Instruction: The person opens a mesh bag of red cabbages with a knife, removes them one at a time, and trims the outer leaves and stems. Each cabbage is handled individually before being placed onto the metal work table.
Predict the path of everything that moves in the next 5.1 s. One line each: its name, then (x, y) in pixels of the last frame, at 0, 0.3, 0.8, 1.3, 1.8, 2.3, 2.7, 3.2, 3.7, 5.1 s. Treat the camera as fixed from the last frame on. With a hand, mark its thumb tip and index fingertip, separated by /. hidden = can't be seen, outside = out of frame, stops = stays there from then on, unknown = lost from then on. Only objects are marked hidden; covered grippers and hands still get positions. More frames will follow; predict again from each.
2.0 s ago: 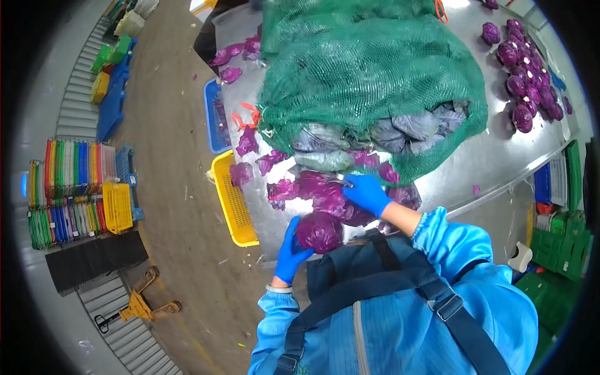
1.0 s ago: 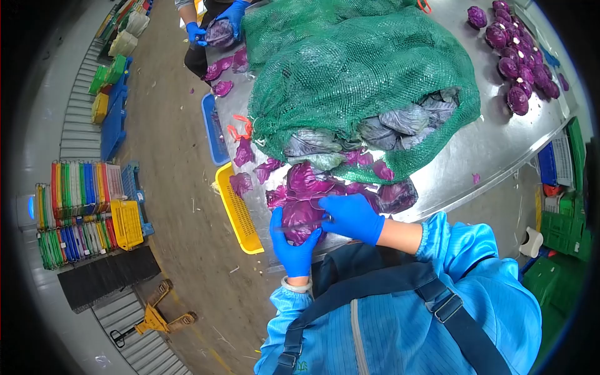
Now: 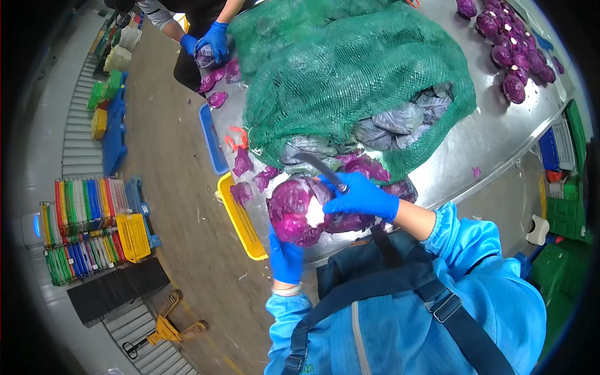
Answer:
knife: (323, 171) (324, 177) (327, 200) (311, 185) (310, 188) (457, 208) (491, 160) (294, 126) (380, 188) (327, 209)
red cabbage: (299, 212) (305, 219) (297, 215) (309, 210) (303, 210) (458, 173) (502, 127) (518, 116) stops
red cabbage: (307, 151) (307, 151) (307, 151) (307, 151) (307, 151) (307, 151) (307, 151) (303, 147) (335, 173) (311, 209)
pile of loose cabbage leaves: (347, 217) (347, 217) (347, 217) (347, 217) (347, 217) (336, 201) (280, 211) (236, 200) stops
left hand: (286, 231)/(281, 205) (310, 237)/(281, 204) (312, 226)/(290, 206) (283, 214)/(304, 198) (294, 217)/(305, 199) (405, 221)/(415, 196) (321, 223)/(320, 199) (286, 173)/(288, 163) (311, 170)/(302, 156) (330, 218)/(290, 198)
right hand: (324, 212)/(316, 179) (329, 206)/(328, 198) (314, 228)/(312, 189) (320, 210)/(322, 191) (319, 218)/(307, 178) (474, 173)/(462, 162) (502, 142)/(503, 138) (314, 140)/(304, 127) (384, 199)/(373, 174) (349, 222)/(340, 210)

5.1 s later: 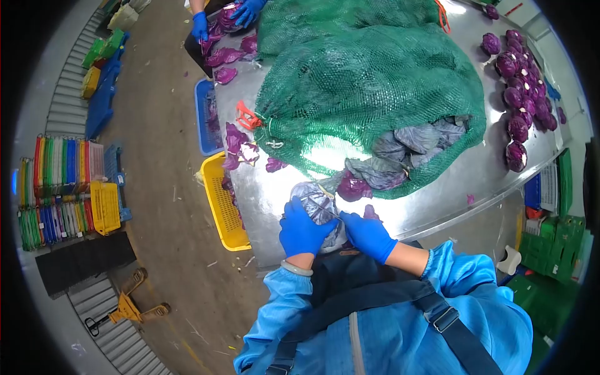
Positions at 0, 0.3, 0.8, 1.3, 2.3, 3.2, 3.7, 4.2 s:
knife: (330, 214) (336, 207) (341, 206) (339, 195) (313, 163) (317, 157) (333, 155) (311, 172)
red cabbage: (314, 211) (313, 206) (317, 206) (303, 227) (318, 220) (315, 217) (311, 229) (317, 221)
left hand: (333, 223)/(294, 196) (332, 221)/(295, 193) (335, 215)/(302, 189) (308, 248)/(280, 215) (331, 233)/(294, 208) (322, 225)/(292, 214) (321, 246)/(297, 215) (328, 236)/(292, 209)
right hand: (351, 229)/(343, 217) (346, 220)/(344, 212) (352, 218)/(349, 209) (352, 208)/(349, 200) (323, 175)/(322, 167) (325, 170)/(326, 165) (334, 166)/(337, 154) (323, 184)/(320, 178)

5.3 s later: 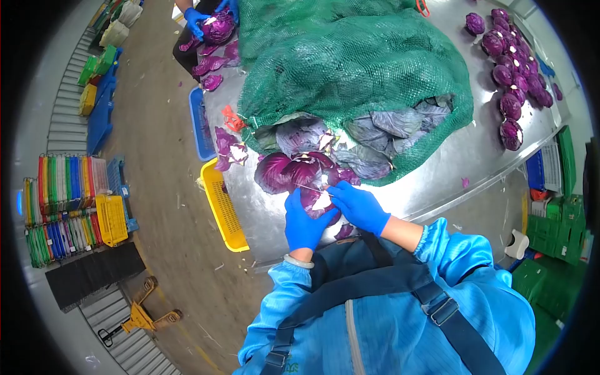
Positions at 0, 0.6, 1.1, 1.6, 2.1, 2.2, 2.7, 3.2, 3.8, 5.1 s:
knife: (313, 189) (324, 155) (325, 171) (326, 189) (306, 182) (332, 163) (311, 188) (300, 192) hidden (370, 106)
red cabbage: (318, 202) (326, 197) (310, 216) (312, 216) (318, 215) (313, 215) (287, 215) (292, 218) (345, 202) (482, 45)
red cabbage: (397, 123) (397, 123) (397, 123) (397, 123) (397, 123) (397, 123) (397, 123) (397, 123) (397, 123) (373, 125)
left hand: (333, 211)/(297, 189) (345, 209)/(307, 188) (325, 230)/(287, 211) (321, 237)/(288, 206) (334, 225)/(296, 200) (328, 224)/(292, 200) (277, 224)/(263, 204) (268, 233)/(263, 204) (320, 217)/(317, 202) (358, 108)/(358, 116)
right hand: (335, 201)/(327, 188) (337, 168)/(334, 159) (321, 206)/(327, 172) (341, 198)/(340, 182) (324, 194)/(329, 189) (334, 177)/(339, 180) (331, 205)/(322, 187) (318, 201)/(325, 191) (369, 188)/(352, 186) (372, 130)/(385, 109)

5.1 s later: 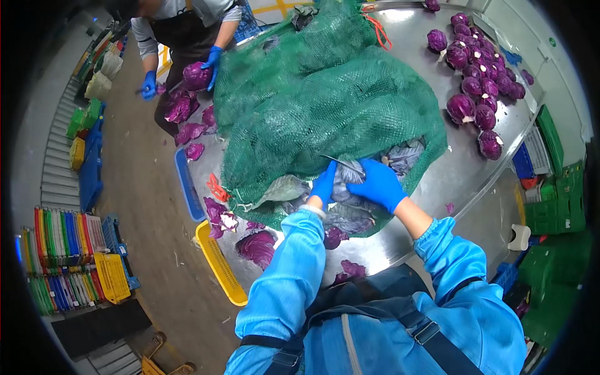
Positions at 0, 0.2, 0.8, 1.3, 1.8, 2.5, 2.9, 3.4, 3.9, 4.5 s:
knife: (343, 164) (352, 186) (302, 241) (317, 215) (307, 262) (311, 258) (314, 256) (293, 250) (287, 250) (285, 251)
red cabbage: (350, 180) (339, 198) (293, 258) (285, 270) (295, 268) (304, 264) (295, 278) (296, 271) (291, 261) (295, 263)
left hand: (334, 164)/(335, 169) (316, 189)/(317, 185) (308, 276)/(288, 246) (292, 272)/(265, 266) (304, 270)/(273, 257) (320, 264)/(284, 252) (297, 289)/(274, 272) (309, 279)/(276, 254) (303, 261)/(274, 245) (297, 259)/(278, 246)
right hand: (349, 188)/(359, 163) (341, 209)/(351, 178) (310, 263)/(314, 242) (338, 228)/(330, 215) (322, 270)/(316, 261) (325, 257)/(324, 253) (328, 269)/(327, 261) (306, 268)/(304, 248) (304, 255)/(295, 245) (301, 253)/(295, 244)

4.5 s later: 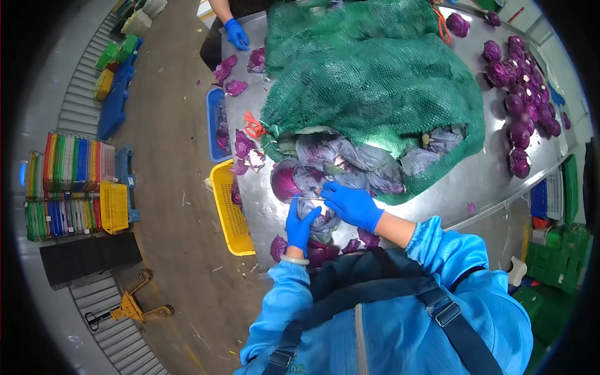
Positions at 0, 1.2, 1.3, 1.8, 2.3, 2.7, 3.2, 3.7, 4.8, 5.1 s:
knife: (311, 198) hidden hidden (305, 195) (313, 202) (321, 195) (320, 178) (354, 167) (351, 177) (335, 190)
red cabbage: (316, 214) (310, 203) (320, 208) (312, 229) (308, 219) (315, 213) (321, 204) (317, 208) (339, 210) (327, 204)
left hand: (319, 211)/(302, 194) (327, 207)/(294, 192) (337, 215)/(305, 194) (317, 228)/(302, 213) (306, 215)/(294, 199) (299, 214)/(312, 203) (334, 209)/(306, 195) (335, 233)/(290, 196) (351, 227)/(328, 191) (342, 212)/(314, 194)
right hand: (327, 203)/(323, 194) (324, 197)/(321, 187) (332, 177)/(330, 171) (315, 206)/(316, 197) (322, 219)/(325, 200) (329, 211)/(330, 196) (333, 195)/(332, 187) (347, 184)/(352, 175) (358, 196)/(357, 197) (350, 207)/(344, 194)

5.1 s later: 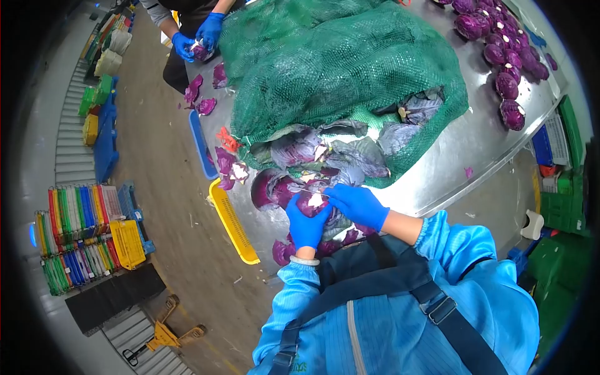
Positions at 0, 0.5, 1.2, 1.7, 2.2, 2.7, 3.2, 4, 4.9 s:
knife: (314, 187) (309, 183) (300, 191) (327, 156) (332, 180) (329, 178) (324, 193) hidden (479, 178)
red cabbage: (312, 202) (312, 200) (291, 211) (308, 212) (322, 218) (320, 213) (322, 218) (328, 231) (479, 147)
left hand: (329, 207)/(297, 195) (331, 205)/(300, 195) (314, 217)/(268, 204) (323, 230)/(285, 195) (331, 244)/(305, 193) (326, 246)/(295, 186) (334, 233)/(308, 196) (325, 240)/(313, 200) (356, 212)/(350, 183)
right hand: (332, 202)/(325, 190) (325, 189)/(317, 181) (311, 215)/(312, 182) (337, 186)/(333, 166) (338, 197)/(338, 182) (337, 207)/(335, 188) (344, 225)/(333, 195) (345, 193)/(348, 186) (492, 150)/(481, 149)

